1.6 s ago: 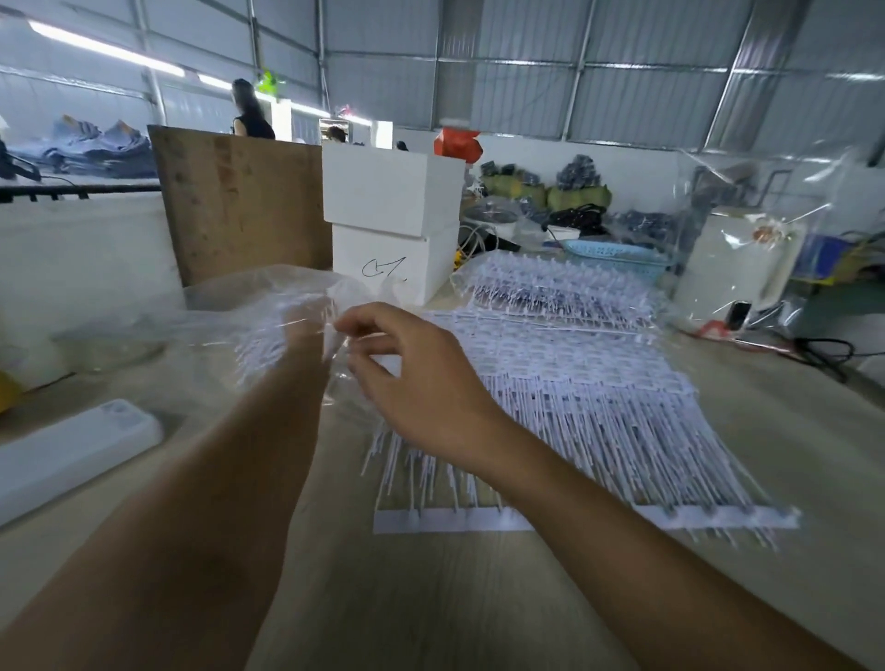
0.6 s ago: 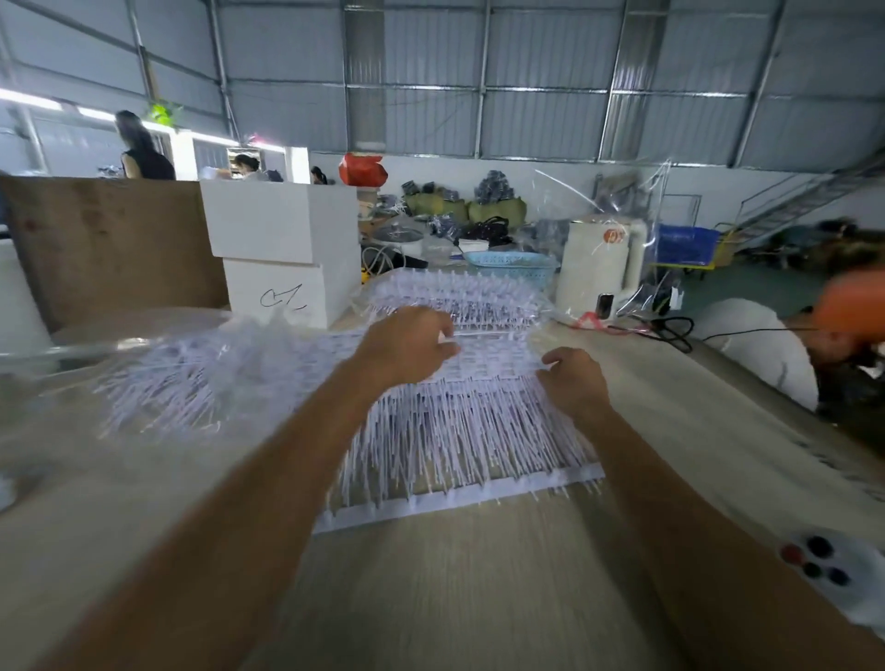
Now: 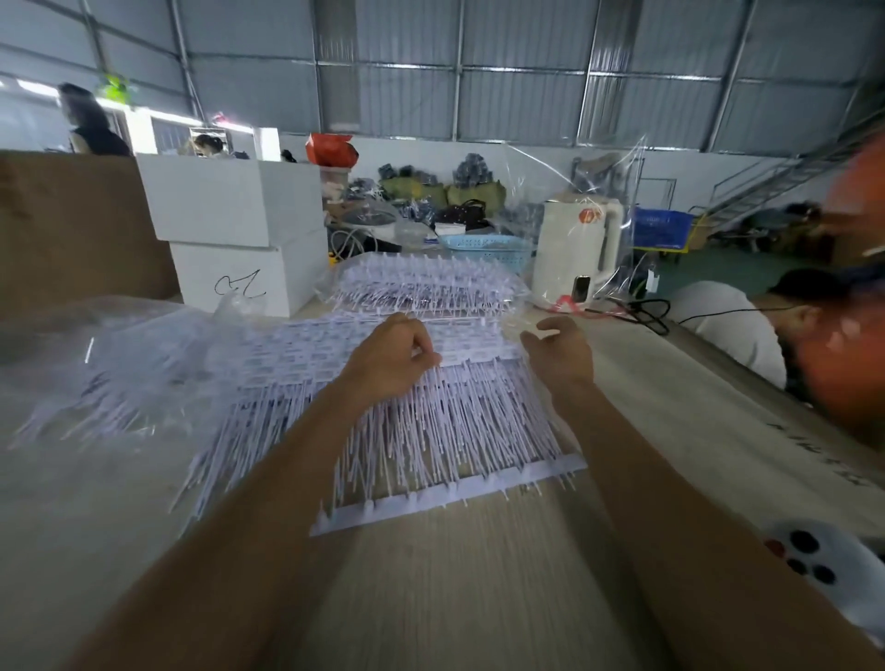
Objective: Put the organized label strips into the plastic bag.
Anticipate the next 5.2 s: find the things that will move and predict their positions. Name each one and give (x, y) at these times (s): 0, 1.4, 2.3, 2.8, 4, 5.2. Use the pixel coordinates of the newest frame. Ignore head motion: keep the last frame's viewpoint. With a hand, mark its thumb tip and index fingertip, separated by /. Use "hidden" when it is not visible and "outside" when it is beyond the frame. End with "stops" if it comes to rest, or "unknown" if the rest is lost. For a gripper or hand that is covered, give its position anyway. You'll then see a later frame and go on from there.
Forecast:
white string labels: (463, 339) (438, 186) (444, 237) (443, 242) (445, 214) (389, 164)
left hand: (437, 356)/(427, 358) (397, 279)/(395, 219) (499, 411)/(487, 414) (502, 355)/(506, 359) (466, 205)/(468, 207) (346, 174)/(393, 137)
right hand: (528, 335)/(534, 330) (536, 256)/(547, 241) (551, 291)/(554, 271) (557, 293)/(561, 270) (469, 205)/(460, 182) (536, 176)/(511, 164)

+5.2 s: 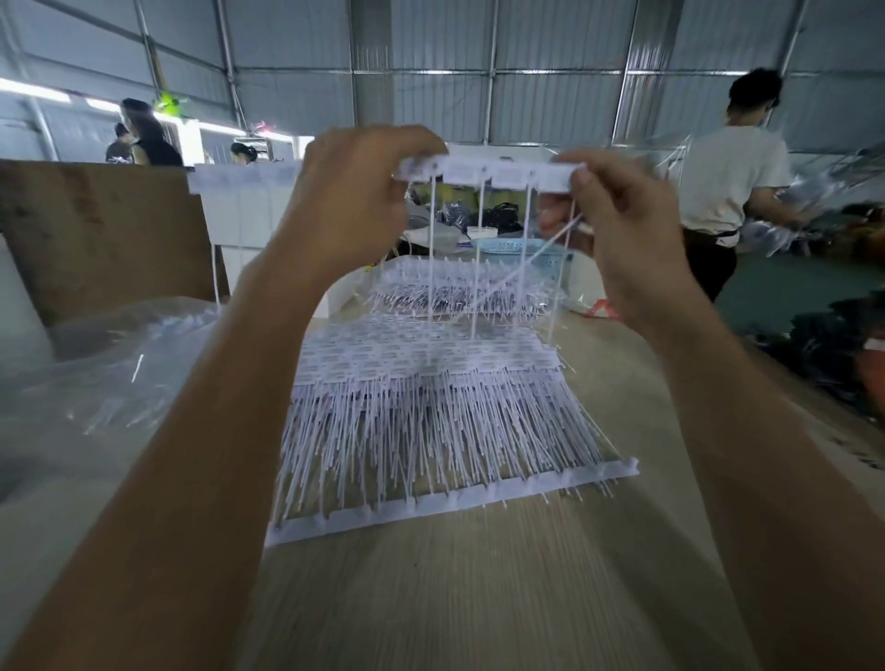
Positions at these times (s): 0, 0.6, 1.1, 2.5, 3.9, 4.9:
white string labels: (436, 172) (481, 309) (479, 306) (419, 308) (458, 300) (441, 292)
left hand: (395, 182)/(440, 146) (475, 304)/(470, 320) (469, 297)/(470, 312) (427, 301)/(433, 307) (462, 306)/(449, 297) (439, 281)/(416, 307)
right hand: (581, 181)/(556, 170) (499, 306)/(486, 308) (534, 280)/(512, 286) (529, 252)/(524, 263) (454, 301)/(461, 308) (449, 292)/(458, 296)

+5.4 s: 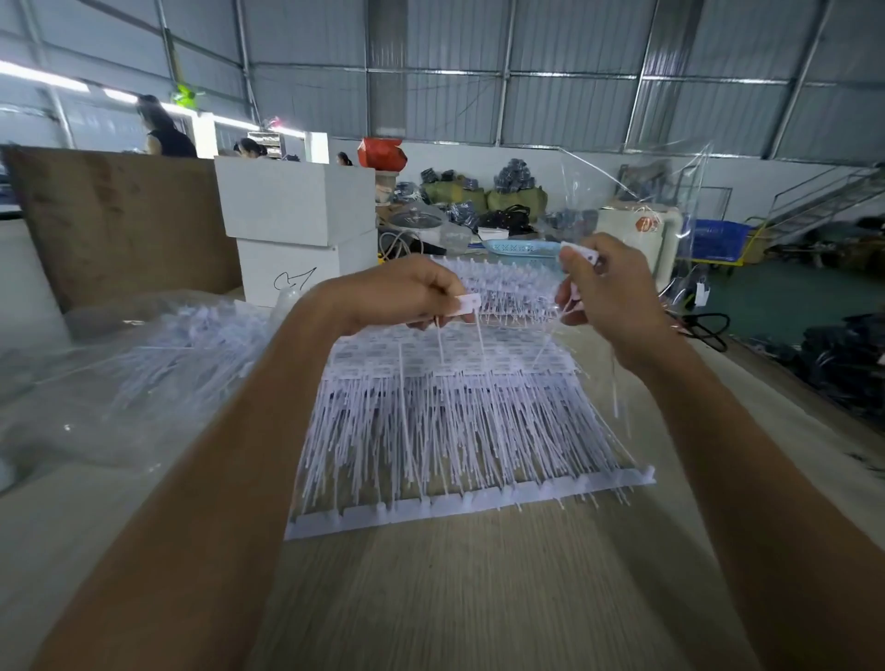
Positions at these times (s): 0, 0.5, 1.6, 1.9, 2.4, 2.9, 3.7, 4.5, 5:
white string labels: (460, 304) (474, 310) (446, 303) (441, 328) (471, 317) (465, 302) (443, 297) (470, 304) (480, 296)
left hand: (457, 306)/(465, 325) (463, 326)/(465, 306) (455, 288)/(433, 316) (461, 313)/(439, 336) (458, 319)/(477, 315) (462, 307)/(448, 305) (434, 291)/(426, 313) (462, 316)/(458, 307) (471, 316)/(460, 313)
right hand: (567, 250)/(565, 261) (496, 273)/(474, 292) (462, 302)/(461, 297) (523, 248)/(516, 252) (491, 289)/(485, 291) (464, 301)/(470, 310) (466, 290)/(471, 294) (487, 274)/(476, 293) (469, 305)/(474, 301)

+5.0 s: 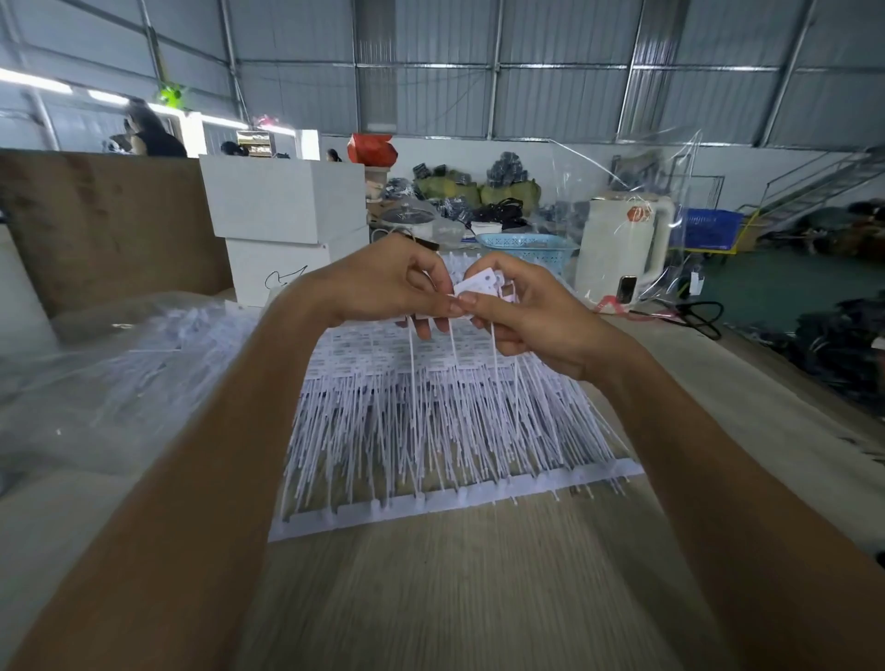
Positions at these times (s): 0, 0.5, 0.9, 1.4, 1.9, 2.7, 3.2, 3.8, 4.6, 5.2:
white string labels: (470, 289) (457, 288) (431, 279) (439, 300) (454, 298) (454, 274) (429, 292) (460, 294) (440, 283) (462, 288)
left hand: (461, 309)/(450, 307) (440, 291)/(426, 322) (425, 283)/(419, 305) (431, 307)/(445, 321) (447, 303)/(439, 290) (453, 258)/(439, 295) (448, 279)/(434, 312) (437, 308)/(437, 299) (434, 275)/(401, 301) (430, 299)/(442, 308)
right hand: (459, 298)/(464, 294) (466, 287)/(473, 281) (450, 271)/(456, 266) (527, 243)/(526, 252) (467, 248)/(447, 281) (459, 280)/(462, 275) (524, 250)/(519, 257) (444, 285)/(455, 303) (448, 293)/(452, 287) (470, 281)/(478, 286)

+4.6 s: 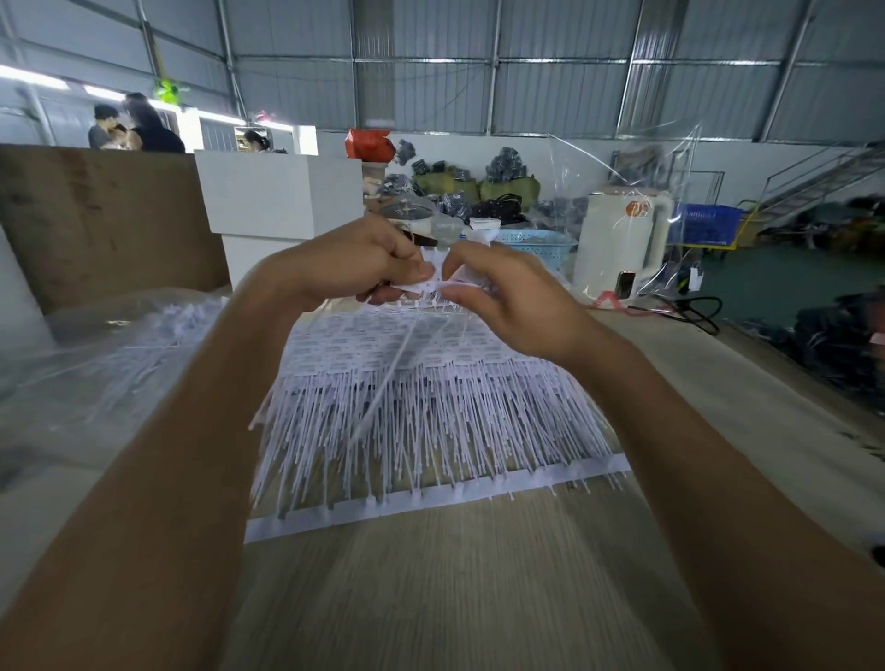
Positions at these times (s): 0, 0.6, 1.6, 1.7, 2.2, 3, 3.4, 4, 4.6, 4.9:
white string labels: (436, 278) (457, 283) (534, 234) (546, 222) (516, 246) (388, 183) (446, 220) (459, 223) (461, 222) (449, 212)
left hand: (429, 270)/(397, 297) (425, 294)/(437, 304) (512, 234)/(526, 245) (536, 229)/(546, 238) (535, 269)/(527, 292) (415, 219)/(403, 235) (462, 246)/(465, 273) (470, 255)/(473, 270) (468, 260)/(473, 277) (468, 245)/(464, 268)
right hand: (444, 288)/(447, 282) (465, 276)/(474, 281) (513, 225)/(518, 211) (526, 213)/(536, 196) (511, 235)/(513, 223) (394, 425)/(443, 421) (442, 331)/(452, 332) (487, 267)/(489, 266) (458, 291)/(472, 287) (493, 254)/(501, 257)

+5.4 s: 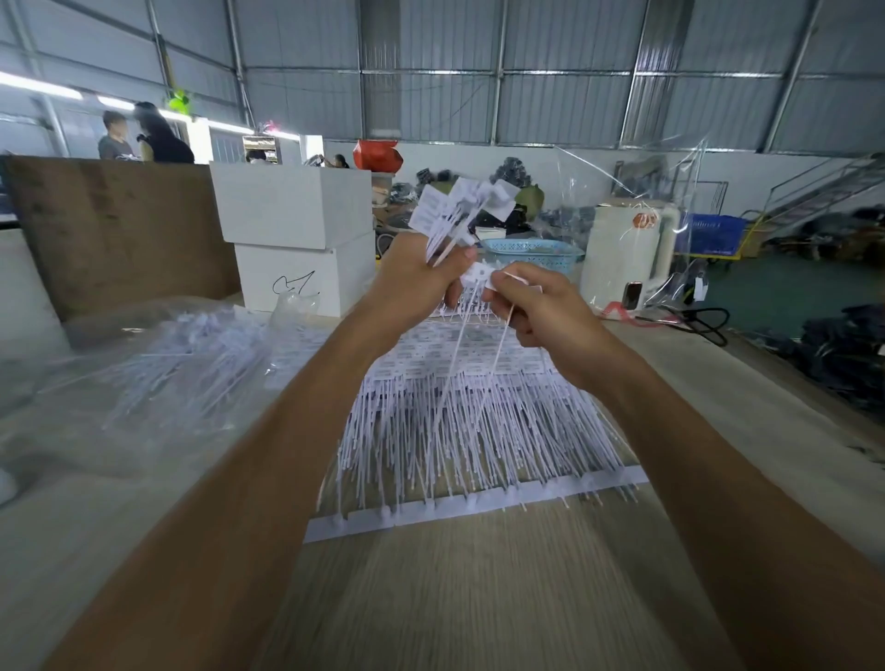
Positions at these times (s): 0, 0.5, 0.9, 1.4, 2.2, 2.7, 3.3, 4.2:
clear plastic bag of labels: (180, 379) (180, 379) (180, 379) (180, 379) (180, 379) (180, 379) (180, 379) (126, 383)
white string labels: (454, 216) (437, 211) (404, 206) (453, 200) (498, 241) (485, 241) (509, 245) (103, 413)
left hand: (466, 248)/(466, 273) (460, 248)/(451, 260) (415, 225)/(421, 238) (468, 226)/(467, 259) (510, 268)/(521, 301) (494, 268)/(494, 301) (496, 277)/(491, 307) (79, 448)/(91, 464)
right hand: (491, 275)/(485, 297) (486, 266)/(487, 280) (489, 225)/(487, 247) (480, 256)/(486, 259) (520, 239)/(528, 240) (559, 235)/(550, 237) (545, 229)/(525, 227) (237, 351)/(207, 338)

